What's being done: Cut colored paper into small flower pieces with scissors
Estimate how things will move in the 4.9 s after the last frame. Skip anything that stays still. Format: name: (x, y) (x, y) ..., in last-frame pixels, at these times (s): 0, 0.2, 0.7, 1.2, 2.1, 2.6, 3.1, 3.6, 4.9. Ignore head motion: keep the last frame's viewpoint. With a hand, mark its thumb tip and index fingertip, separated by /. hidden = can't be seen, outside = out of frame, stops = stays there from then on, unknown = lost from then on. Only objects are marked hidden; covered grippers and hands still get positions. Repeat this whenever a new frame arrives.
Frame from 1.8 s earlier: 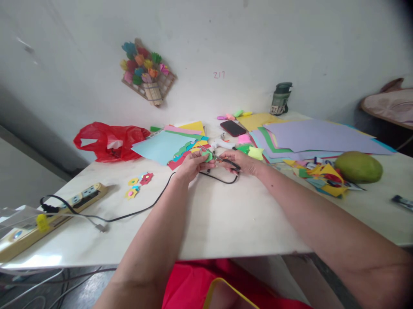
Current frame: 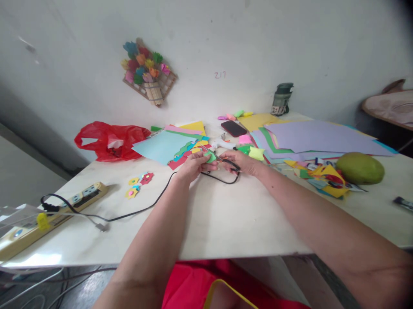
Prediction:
black-handled scissors: (225, 160) (225, 160) (225, 160) (225, 160) (225, 160) (226, 161) (226, 161) (226, 161) (227, 150)
small green paper piece: (210, 156) (210, 156) (210, 157) (209, 156) (210, 158) (210, 158) (209, 158) (207, 158) (202, 149)
left hand: (212, 156)/(210, 159) (212, 156)/(210, 159) (212, 155)/(211, 158) (210, 154)/(208, 157) (213, 156)/(207, 160) (212, 156)/(208, 159) (211, 156)/(206, 158) (209, 156)/(205, 159) (202, 153)/(198, 151)
right hand: (218, 166)/(219, 164) (219, 166)/(218, 163) (218, 166)/(218, 163) (218, 166)/(218, 161) (218, 167)/(219, 163) (218, 167)/(219, 162) (218, 167)/(219, 162) (219, 167)/(219, 162) (224, 158)/(225, 153)

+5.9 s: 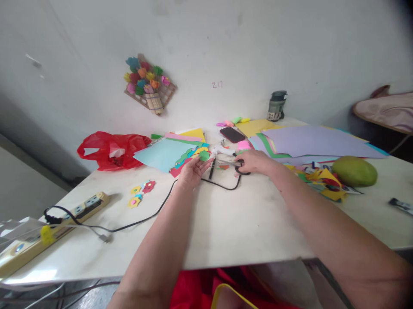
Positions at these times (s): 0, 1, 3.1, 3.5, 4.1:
small green paper piece: (204, 155) (209, 157) (208, 158) (212, 161) (211, 160)
left hand: (201, 157)/(200, 157) (207, 158)/(205, 160) (208, 159)/(204, 162) (213, 162)/(208, 165) (211, 162)/(206, 163)
right hand: (236, 173)/(234, 163) (228, 168)/(225, 161) outside (214, 160)/(217, 164) (232, 159)/(229, 155)

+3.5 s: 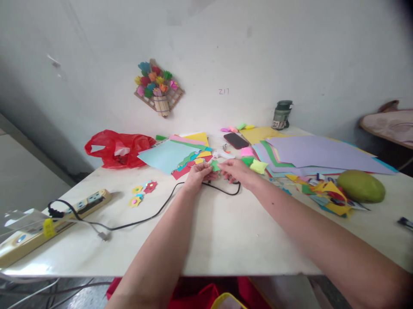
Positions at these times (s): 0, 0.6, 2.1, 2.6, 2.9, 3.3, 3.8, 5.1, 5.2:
black-handled scissors: (229, 169) (229, 168) (227, 168) (232, 159) (228, 159) stops
small green paper piece: (215, 166) (214, 165) (206, 160) (214, 166) (218, 170) (219, 167) stops
left hand: (216, 167)/(211, 169) (214, 167)/(209, 167) (206, 161)/(202, 164) (214, 168)/(209, 168) (219, 172)/(213, 173) (205, 156)/(213, 166) (219, 168)/(213, 169) (217, 163)/(217, 164) (221, 167)/(216, 169)
right hand: (217, 165)/(219, 169) (234, 165)/(232, 161) (233, 171)/(227, 167) (223, 162)/(226, 157) (221, 168)/(224, 158) (224, 164)/(226, 156) (222, 166)/(225, 158) stops

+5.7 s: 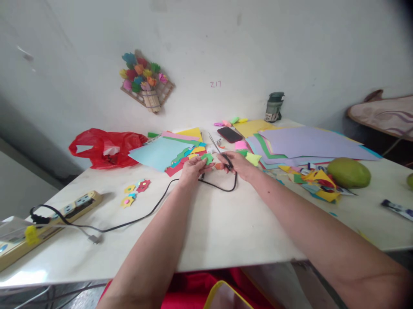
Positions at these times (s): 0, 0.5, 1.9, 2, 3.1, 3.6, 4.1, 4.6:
black-handled scissors: (222, 154) (221, 161) (220, 163) (220, 163) (220, 166) (219, 165) (220, 164) (222, 162)
right hand: (214, 157)/(218, 160) (216, 166)/(220, 169) (216, 167)/(223, 171) (216, 168)/(222, 171) (215, 174)/(217, 171) (218, 175)/(219, 169) (219, 175)/(219, 167) (221, 172)/(220, 164)

